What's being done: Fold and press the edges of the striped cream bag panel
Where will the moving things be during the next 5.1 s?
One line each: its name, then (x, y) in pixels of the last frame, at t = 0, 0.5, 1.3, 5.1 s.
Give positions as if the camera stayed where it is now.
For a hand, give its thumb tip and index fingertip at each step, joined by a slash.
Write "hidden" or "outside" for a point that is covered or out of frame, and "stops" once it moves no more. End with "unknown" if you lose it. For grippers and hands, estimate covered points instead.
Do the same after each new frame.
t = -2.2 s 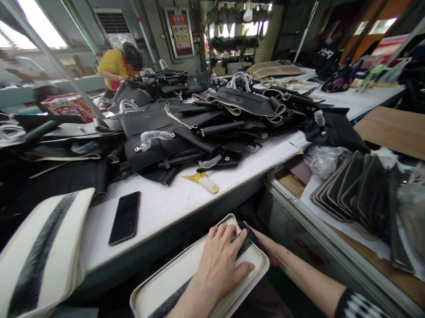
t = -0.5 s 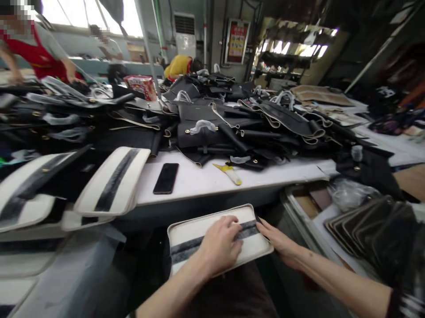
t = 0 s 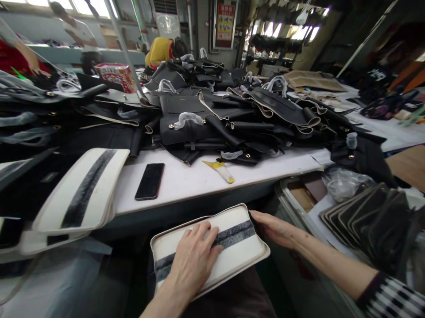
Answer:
striped cream bag panel with black sides: (207, 249) (211, 247) (212, 246) (187, 235)
left hand: (219, 244)/(221, 230) (224, 238)/(222, 225) (223, 232)/(220, 226) (202, 224)/(204, 219)
right hand: (252, 214)/(243, 214) (223, 209)/(221, 213) (224, 207)/(223, 212) unknown

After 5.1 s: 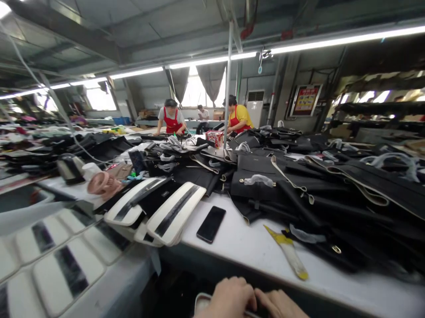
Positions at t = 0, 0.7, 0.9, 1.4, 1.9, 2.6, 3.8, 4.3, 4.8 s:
striped cream bag panel with black sides: (229, 314) outside outside outside outside outside outside outside outside
left hand: (250, 313)/(253, 307) (223, 308)/(227, 301) (211, 305)/(217, 296) (203, 299)/(211, 297) unknown

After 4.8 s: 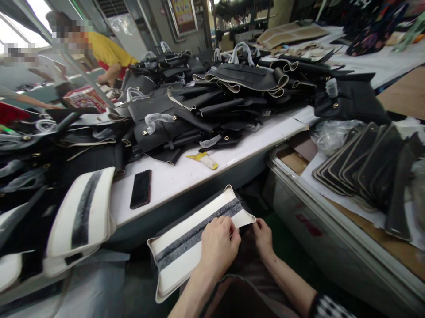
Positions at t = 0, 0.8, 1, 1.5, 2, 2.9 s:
left hand: (234, 230)/(233, 235) (210, 256)/(212, 259) (207, 251)/(208, 255) (180, 277)/(179, 282) (168, 290)/(165, 291) (165, 279)/(159, 256)
right hand: (257, 222)/(251, 223) (235, 252)/(233, 235) (225, 257)/(223, 241) (203, 275)/(199, 259) (185, 296)/(180, 280) (182, 295)/(173, 283)

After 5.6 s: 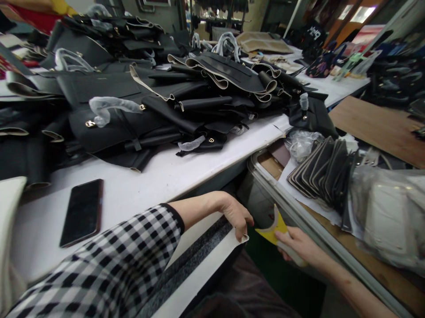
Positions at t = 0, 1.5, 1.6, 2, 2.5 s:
striped cream bag panel with black sides: hidden (199, 252) (198, 252) (192, 256) (178, 281)
yellow scraper with wrapped handle: (280, 237) (248, 257) (249, 257) (240, 256) (239, 284)
right hand: (268, 233)/(272, 241) (240, 240)/(242, 262) (240, 240)/(243, 265) (232, 237)/(237, 266) (239, 269)/(237, 299)

